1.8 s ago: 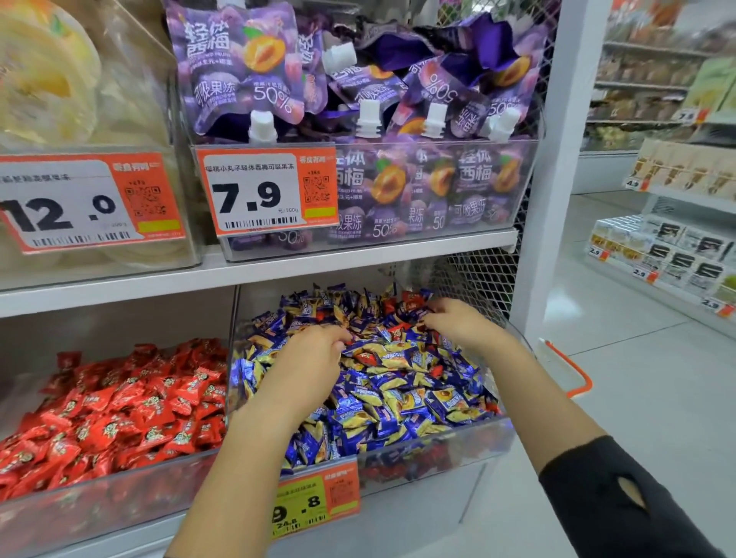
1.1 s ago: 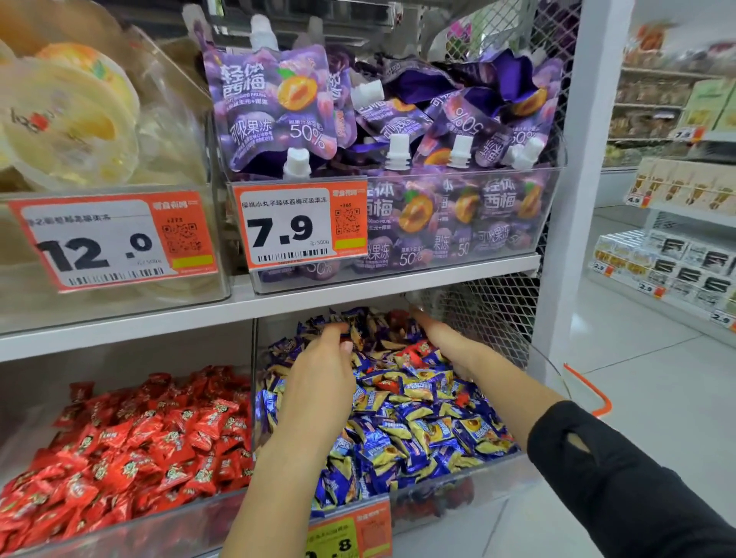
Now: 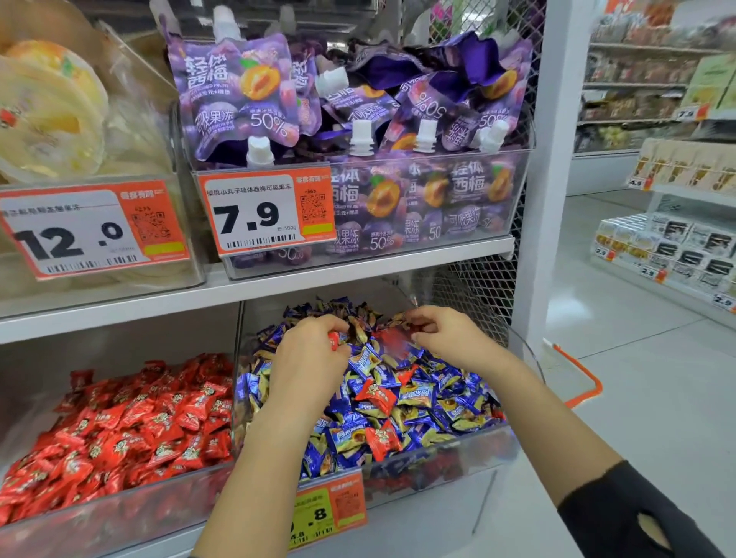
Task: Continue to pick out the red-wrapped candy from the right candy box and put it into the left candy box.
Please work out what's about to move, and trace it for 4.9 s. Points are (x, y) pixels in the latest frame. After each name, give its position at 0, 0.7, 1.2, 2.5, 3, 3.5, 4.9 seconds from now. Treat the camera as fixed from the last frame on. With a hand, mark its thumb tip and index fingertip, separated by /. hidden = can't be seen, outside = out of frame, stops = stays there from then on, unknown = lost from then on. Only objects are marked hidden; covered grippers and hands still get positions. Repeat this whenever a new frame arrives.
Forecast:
handful of red-wrapped candies: (333, 339) (338, 339) (371, 381) (343, 349) (325, 340) (310, 336) (236, 361)
handful of red-wrapped candies: (394, 339) (413, 322) (424, 342) (431, 353) (398, 335) (397, 332) (327, 344)
left hand: (345, 339)/(348, 320) (354, 336)/(361, 326) (389, 389)/(374, 372) (362, 351)/(353, 343) (344, 335)/(331, 346) (331, 332)/(318, 348) (265, 368)/(261, 362)
right hand: (413, 334)/(402, 316) (412, 321)/(407, 305) (398, 348)/(396, 342) (406, 371)/(415, 372) (405, 345)/(388, 326) (392, 343)/(382, 340) (295, 339)/(300, 349)

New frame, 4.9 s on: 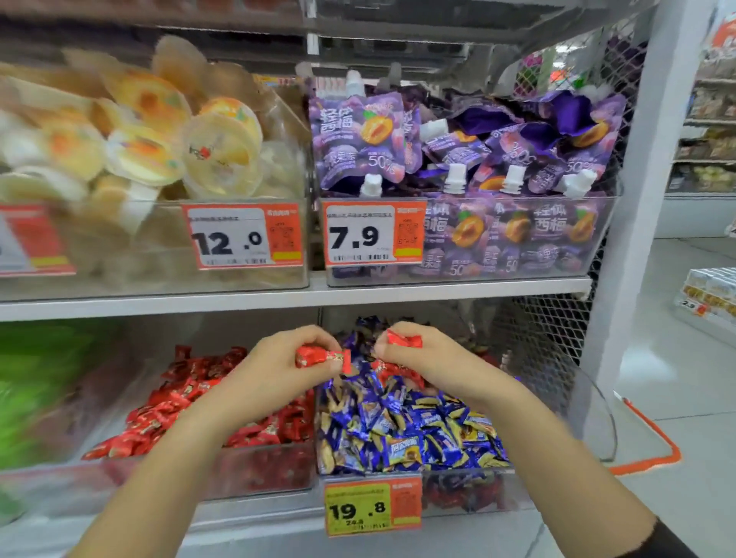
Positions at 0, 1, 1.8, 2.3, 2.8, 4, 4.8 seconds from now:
pile of blue-wrapped candies: (397, 414) (397, 414) (397, 414) (410, 394) (404, 395) (412, 395) (432, 412)
left hand: (344, 367)/(341, 361) (246, 402)/(259, 371) (333, 371)/(315, 345) (329, 368)/(316, 338) (326, 371)/(313, 333) (327, 373)/(314, 334) (403, 390)/(369, 361)
right hand: (372, 345)/(375, 355) (298, 377)/(313, 336) (475, 329)/(475, 348) (456, 330)/(465, 340) (441, 304)/(439, 311) (433, 309)/(440, 314) (388, 367)/(375, 344)

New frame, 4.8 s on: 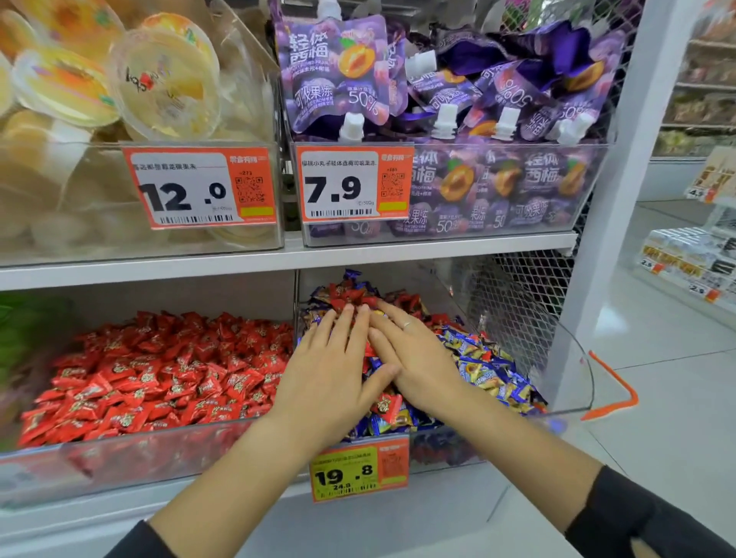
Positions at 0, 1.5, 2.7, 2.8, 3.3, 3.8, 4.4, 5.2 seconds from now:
handful of red-wrapped candies: hidden (369, 319) (350, 311) (345, 318) (376, 367) (367, 351) (380, 363) (176, 333)
handful of red-wrapped candies: hidden (465, 301) (414, 299) (411, 304) (403, 311) (453, 367) (469, 388) (235, 340)
pile of blue-wrapped candies: (425, 374) (404, 371) stops
left hand: (391, 354)/(354, 326) (362, 314)/(348, 324) (364, 306)/(342, 314) (354, 314)/(347, 317) (402, 375)/(399, 340) (382, 358)/(374, 351) (397, 367)/(383, 357) (193, 319)/(195, 326)
right hand: (375, 331)/(360, 309) (434, 301)/(445, 315) (393, 298)/(408, 315) (401, 304)/(385, 300) (388, 310)/(377, 306) (420, 369)/(414, 355) (445, 404)/(454, 389) (206, 351)/(213, 333)

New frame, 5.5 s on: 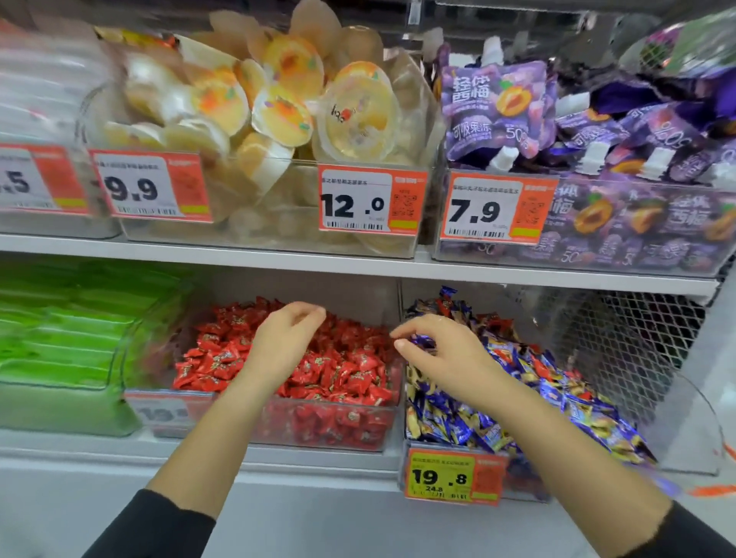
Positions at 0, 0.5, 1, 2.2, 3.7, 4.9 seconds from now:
handful of red-wrapped candies: hidden hidden hidden (512, 370) (564, 368) (543, 362)
pile of blue-wrapped candies: (517, 385) (517, 385) (487, 383) (506, 395) stops
left hand: (323, 309)/(326, 311) (430, 329)/(405, 325) (421, 325)/(402, 315) (467, 300)/(445, 297) (515, 324)/(507, 328) (502, 339)/(502, 334)
right hand: (395, 340)/(387, 334) (532, 323)/(527, 319) (478, 291)/(483, 293) (501, 367)/(489, 343) (551, 376)/(536, 345) (533, 374)/(532, 365)

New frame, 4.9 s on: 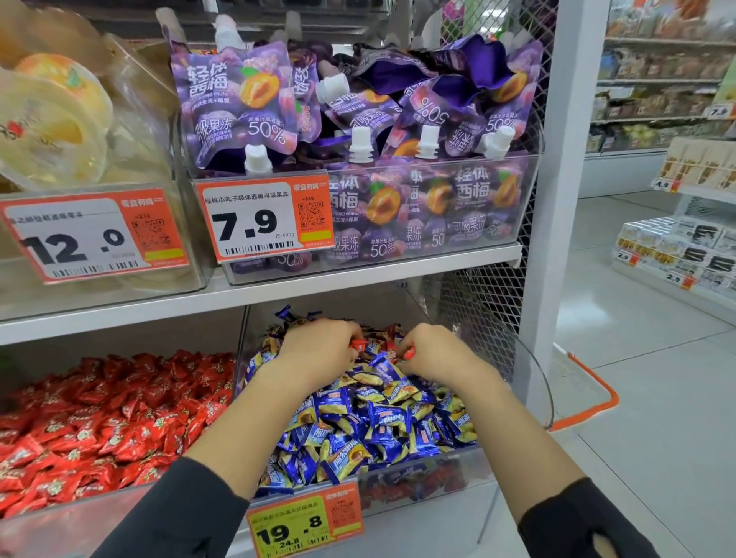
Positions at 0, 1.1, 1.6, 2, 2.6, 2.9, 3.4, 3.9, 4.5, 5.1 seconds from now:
handful of red-wrapped candies: (358, 343) (354, 340) (261, 355) hidden hidden hidden hidden hidden hidden hidden
handful of red-wrapped candies: (407, 352) (391, 346) (327, 353) hidden hidden hidden hidden hidden hidden hidden
pile of blue-wrapped candies: (368, 408) (368, 408) (368, 408) (368, 408) (368, 408) (368, 408) (349, 400) (335, 406) (352, 401) (336, 401)
left hand: (358, 342)/(361, 334) (357, 336)/(363, 325) (257, 342)/(268, 334) (108, 372)/(120, 374) (267, 353)/(247, 339) (278, 358)/(248, 353) (275, 355)/(246, 350) (273, 356)/(246, 345) (266, 350)/(250, 357) (269, 338)/(244, 342)
right hand: (398, 368)/(399, 357) (381, 352)/(384, 349) (319, 335)/(318, 348) (119, 384)/(160, 336) (365, 349)/(359, 349) (411, 315)/(418, 330) (375, 312)/(385, 313) (328, 314)/(318, 319) (395, 313)/(403, 326) (342, 302)/(351, 304)

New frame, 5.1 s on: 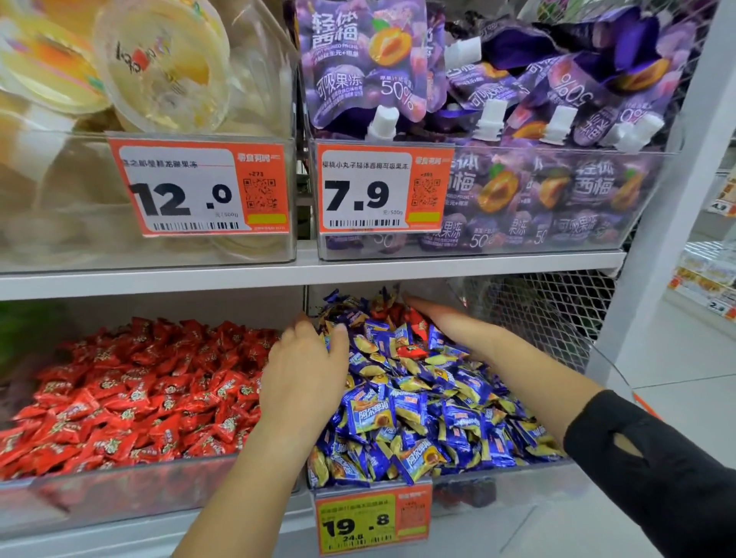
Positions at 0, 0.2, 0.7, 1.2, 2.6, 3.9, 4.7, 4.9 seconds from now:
handful of red-wrapped candies: hidden hidden hidden hidden (423, 326) (402, 324) (425, 327) (424, 316)
handful of red-wrapped candies: hidden hidden hidden hidden (482, 362) (473, 348) (481, 351) (481, 353)
pile of blue-wrapped candies: (414, 397) (434, 405) (438, 413) (432, 406) stops
left hand: (339, 321)/(307, 322) (412, 334)/(362, 293) (410, 346)/(390, 296) (411, 359)/(411, 332) (430, 323)/(430, 330) (408, 329)/(408, 307) (419, 325)/(413, 327) (428, 318)/(426, 312)
right hand: (407, 292)/(408, 295) (397, 298)/(388, 302) (405, 344)/(394, 318) (431, 351)/(416, 326) (492, 365)/(490, 363) (462, 365)/(467, 325) (470, 367)/(464, 346) (464, 369)/(459, 353)

